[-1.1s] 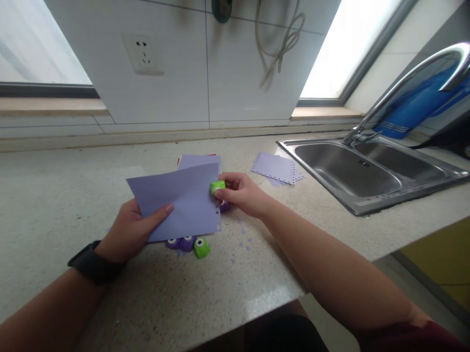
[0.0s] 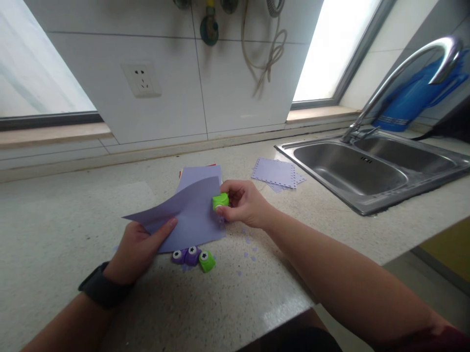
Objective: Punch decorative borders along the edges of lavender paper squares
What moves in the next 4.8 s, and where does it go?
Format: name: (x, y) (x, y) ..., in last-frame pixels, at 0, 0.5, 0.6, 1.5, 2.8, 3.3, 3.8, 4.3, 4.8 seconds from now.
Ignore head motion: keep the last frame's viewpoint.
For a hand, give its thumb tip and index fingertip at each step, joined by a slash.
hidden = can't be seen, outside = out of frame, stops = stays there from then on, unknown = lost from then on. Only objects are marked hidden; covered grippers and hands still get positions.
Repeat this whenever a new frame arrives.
lavender paper sheet: (184, 215) (182, 214) (182, 215) (172, 203) (177, 218) (184, 230) (183, 231) (183, 227) (164, 200)
green craft punch: (220, 201) (220, 201) (220, 200) (223, 188) (216, 228) (218, 231) (220, 235) (217, 234) (217, 229)
left hand: (178, 217)/(178, 212) (177, 220)/(177, 212) (177, 220)/(177, 212) (165, 210)/(163, 199) (161, 218)/(162, 207) (166, 229)/(171, 217) (167, 229)/(172, 216) (165, 225)/(168, 212) (148, 205)/(149, 193)
right hand: (212, 214)/(218, 202) (212, 216)/(219, 203) (212, 214)/(218, 201) (219, 189)/(218, 187) (216, 235)/(211, 229) (216, 237)/(222, 233) (217, 240)/(221, 234) (220, 236)/(218, 234) (225, 227)/(218, 229)

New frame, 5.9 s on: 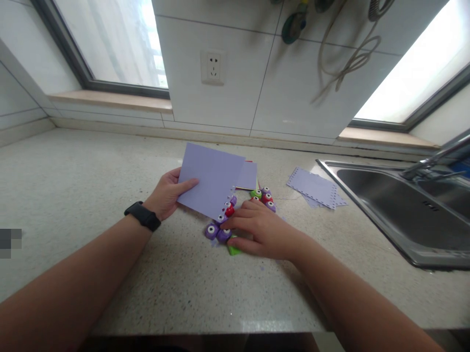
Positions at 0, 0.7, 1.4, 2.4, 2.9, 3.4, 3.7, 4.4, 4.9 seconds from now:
lavender paper sheet: (211, 181) (213, 184) (212, 184) (213, 185) (213, 183) (224, 187) (223, 185) (219, 194) (219, 194)
purple craft punch: (223, 235) (236, 226) (242, 224) (247, 253) (260, 191) (274, 175) (278, 175) (285, 184) (282, 187)
left hand: (199, 181)/(199, 172) (203, 186)/(202, 175) (203, 186)/(202, 175) (203, 186)/(203, 176) (201, 182)/(201, 173) (214, 188)/(211, 179) (216, 192)/(211, 183) (212, 188)/(209, 185) (210, 187)/(208, 185)
right hand: (227, 244)/(222, 233) (244, 234)/(233, 227) (248, 236)/(233, 224) (250, 273)/(238, 253) (256, 196)/(259, 187) (273, 179)/(278, 170) (270, 185)/(279, 170) (273, 198)/(289, 181) (270, 200)/(285, 180)

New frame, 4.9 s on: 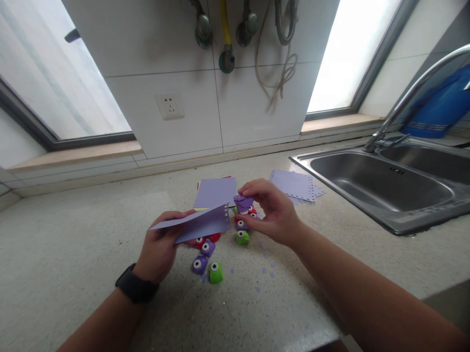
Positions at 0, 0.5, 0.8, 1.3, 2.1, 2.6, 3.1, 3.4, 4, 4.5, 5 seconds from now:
lavender paper sheet: (197, 223) (197, 224) (197, 222) (197, 222) (199, 219) (202, 219) (202, 218) (200, 217) stops
purple craft punch: (244, 203) (240, 205) (239, 206) (240, 203) (237, 202) stops
left hand: (185, 219)/(184, 218) (186, 220)/(184, 218) (187, 220)/(184, 218) (187, 221)/(184, 217) (192, 223)/(189, 217) stops
right hand: (239, 218)/(244, 197) (238, 219)/(239, 199) (236, 219)/(238, 198) (235, 218)/(239, 196) (233, 219)/(234, 197) (234, 201)/(235, 200) (235, 200)/(234, 203) (236, 200)/(233, 201) stops

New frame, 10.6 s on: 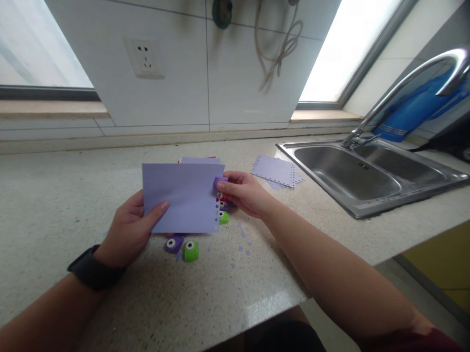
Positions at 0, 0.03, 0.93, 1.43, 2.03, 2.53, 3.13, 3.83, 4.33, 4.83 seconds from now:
lavender paper sheet: (182, 198) (182, 198) (184, 199) (181, 200) (170, 205) (180, 193) (171, 188) (158, 178) stops
purple craft punch: (220, 183) (219, 183) (225, 189) (229, 195) (225, 205) (229, 180) (223, 181) (212, 198) (211, 224) (217, 222)
left hand: (171, 203)/(169, 191) (171, 203)/(169, 191) (173, 206)/(171, 197) (171, 207)/(173, 200) (171, 210)/(178, 203) (170, 199)/(166, 204) (163, 195)/(155, 180) (147, 186)/(140, 177) stops
right hand: (215, 185)/(214, 180) (215, 185)/(214, 180) (217, 197)/(226, 186) (218, 213)/(233, 193) (216, 221)/(225, 205) (222, 190)/(223, 177) (218, 183)/(217, 179) (210, 202)/(215, 195) (214, 230)/(211, 222) (216, 224)/(218, 217)

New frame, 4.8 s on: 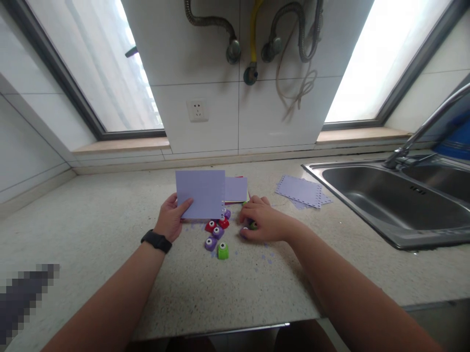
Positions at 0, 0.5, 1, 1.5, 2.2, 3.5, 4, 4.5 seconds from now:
lavender paper sheet: (201, 195) (204, 191) (218, 199) (215, 195) (213, 195) (211, 192) (207, 187) (211, 196)
red craft punch: (223, 222) (223, 222) (223, 222) (223, 222) (223, 222) (229, 229) (245, 193) (260, 181)
left hand: (193, 199)/(189, 193) (194, 193)/(192, 187) (208, 198)/(207, 194) (202, 194)/(202, 190) (202, 194)/(203, 190) (200, 192)/(200, 189) (198, 190)/(198, 186) (206, 204)/(201, 193)
right hand: (243, 233)/(244, 227) (243, 220)/(244, 222) (243, 221)/(244, 223) (245, 219)/(247, 222) (242, 222)/(245, 226) (229, 238)/(229, 226) (244, 199)/(247, 189) (266, 178)/(265, 177)

